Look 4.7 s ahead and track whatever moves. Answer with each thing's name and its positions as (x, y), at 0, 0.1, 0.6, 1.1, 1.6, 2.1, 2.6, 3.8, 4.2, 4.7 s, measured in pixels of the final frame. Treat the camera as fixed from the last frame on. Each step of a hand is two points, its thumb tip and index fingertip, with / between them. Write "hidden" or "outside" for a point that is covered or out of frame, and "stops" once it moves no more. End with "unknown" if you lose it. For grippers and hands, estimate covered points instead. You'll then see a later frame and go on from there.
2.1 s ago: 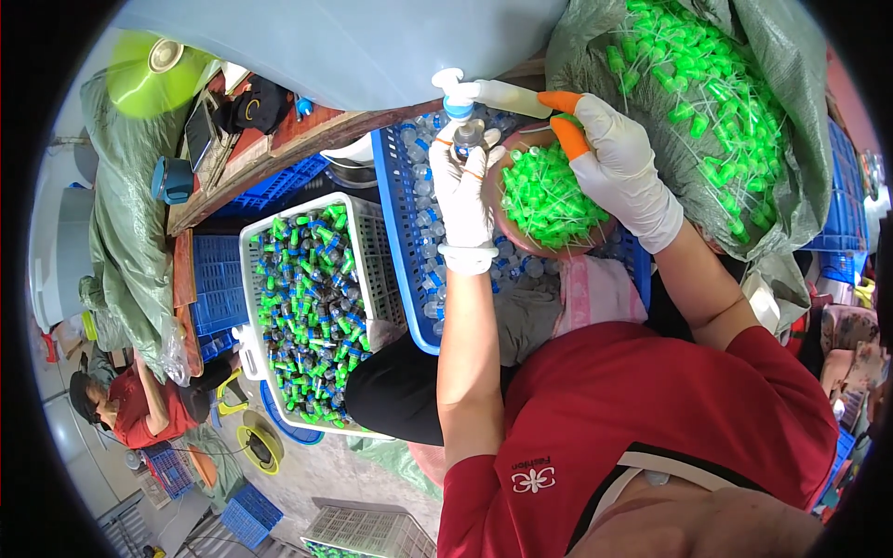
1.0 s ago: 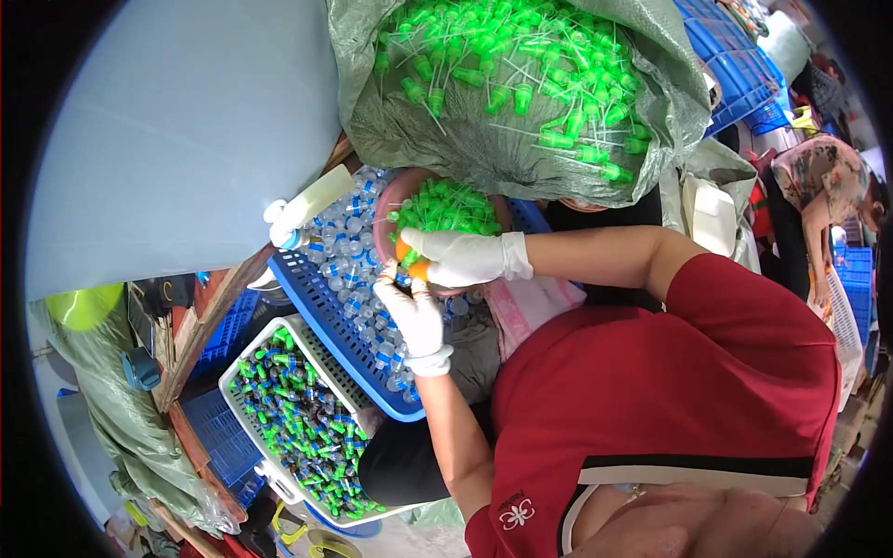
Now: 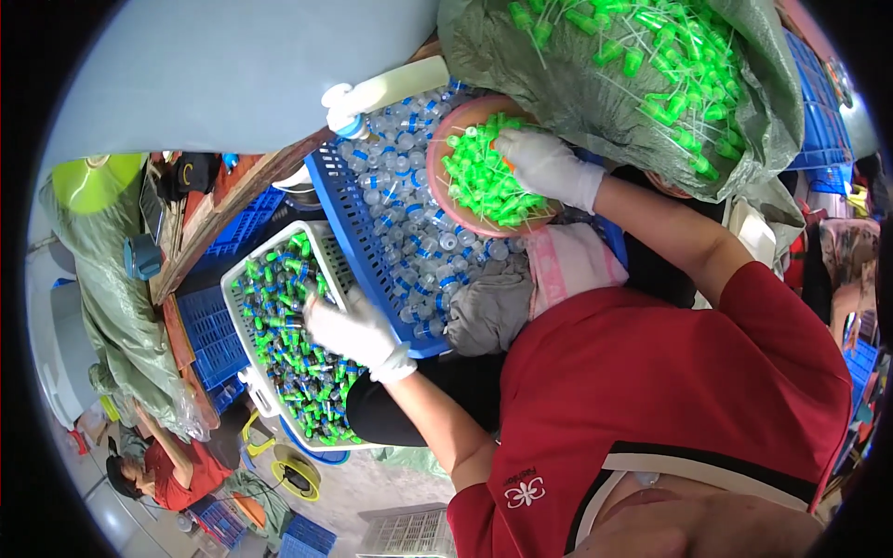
small clear bottle with blue label: hidden hidden (410, 206) (384, 141) (386, 141) (389, 142) (425, 162) (499, 234) (301, 330) hidden
green spray cap with tube: hidden hidden (497, 149) (463, 96) (469, 98) (471, 95) (466, 131) (520, 218) (311, 311) hidden
left hand: (355, 289)/(333, 276) (403, 253)/(387, 233) (428, 197)/(414, 182) (403, 149)/(368, 127) unknown
right hand: (501, 161)/(494, 151) (505, 154)/(503, 145) (495, 153)/(489, 137) (462, 103)/(440, 73) (468, 107)/(444, 82) (473, 101)/(446, 73) (464, 148)/(454, 120) (506, 216)/(514, 225) (498, 173)/(483, 157) (478, 171)/(466, 160)

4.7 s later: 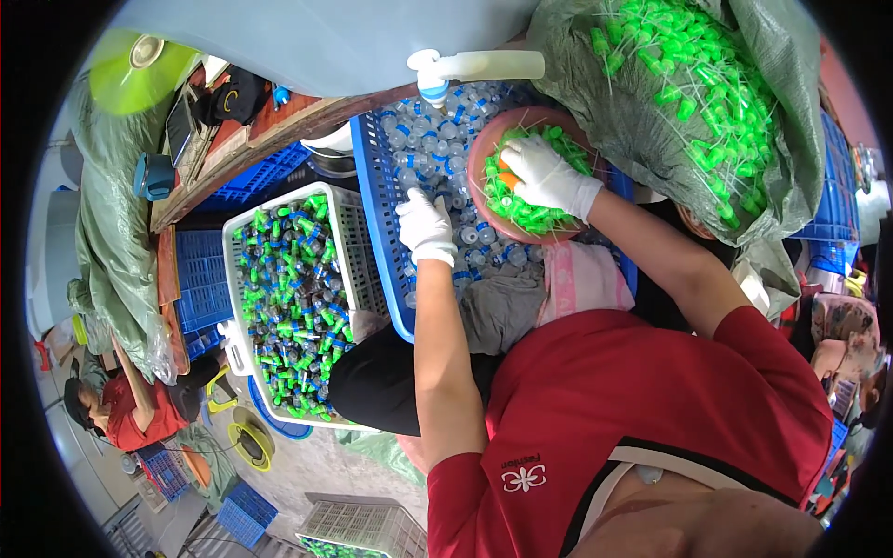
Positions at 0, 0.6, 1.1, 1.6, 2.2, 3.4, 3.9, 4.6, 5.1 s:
small clear bottle with blue label: hidden (443, 119) (446, 120) (447, 123) (506, 181) (515, 230) (366, 253) hidden hidden
green spray cap with tube: hidden (563, 105) (557, 98) (554, 97) (507, 150) (539, 225) (385, 240) hidden hidden
small clear bottle with blue label: hidden hidden hidden hidden hidden hidden hidden (440, 183) (443, 121)
green spray cap with tube: hidden hidden hidden hidden hidden hidden hidden (550, 164) (550, 95)
left hand: (434, 204)/(419, 192) (464, 133)/(438, 108) (465, 132)/(438, 109) (463, 134)/(438, 111) (522, 194)/(508, 164) (526, 243)/(519, 216) (389, 264)/(377, 246) (464, 183)/(450, 168) (462, 130)/(429, 105)
right hand: (515, 174)/(506, 160) (534, 107)/(531, 80) (532, 96)/(523, 78) (534, 97)/(527, 71) (518, 160)/(510, 140) (540, 240)/(538, 224) (561, 189)/(562, 173) (557, 172)/(546, 151) (538, 97)/(524, 65)

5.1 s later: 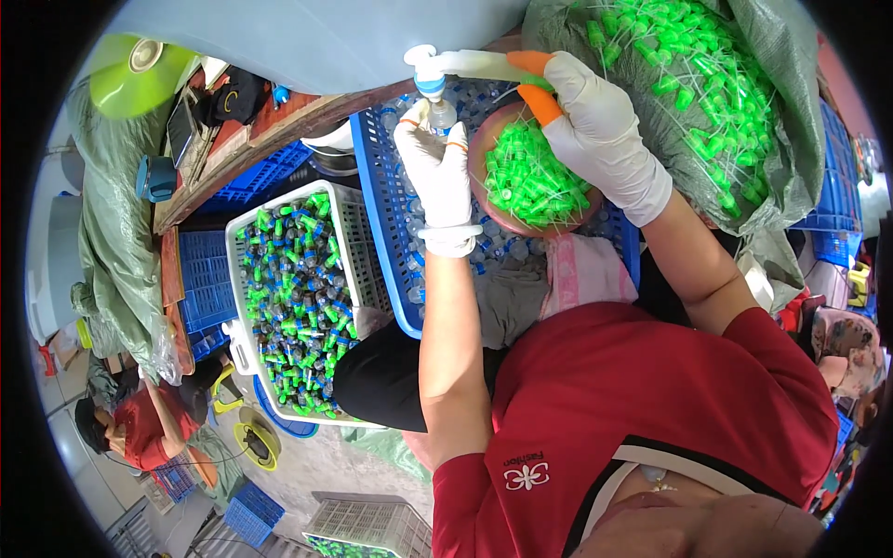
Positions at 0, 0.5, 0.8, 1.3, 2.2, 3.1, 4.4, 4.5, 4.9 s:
small clear bottle with blue label: (441, 116) (442, 117) (443, 117) (472, 147) (524, 221) hidden hidden hidden hidden
green spray cap with tube: (544, 86) (541, 89) (542, 89) (519, 122) (545, 211) hidden hidden hidden hidden
left hand: (460, 125)/(426, 101) (462, 131)/(431, 105) (463, 131)/(432, 105) (487, 163)/(465, 132) (533, 232)/(527, 206) (455, 213)/(440, 197) (460, 131)/(433, 104) stops
right hand: (532, 89)/(518, 58) (534, 100)/(515, 72) (535, 99)/(516, 72) (514, 136)/(513, 111) (549, 216)/(550, 202) (503, 183)/(496, 174) (534, 102)/(518, 72) stops

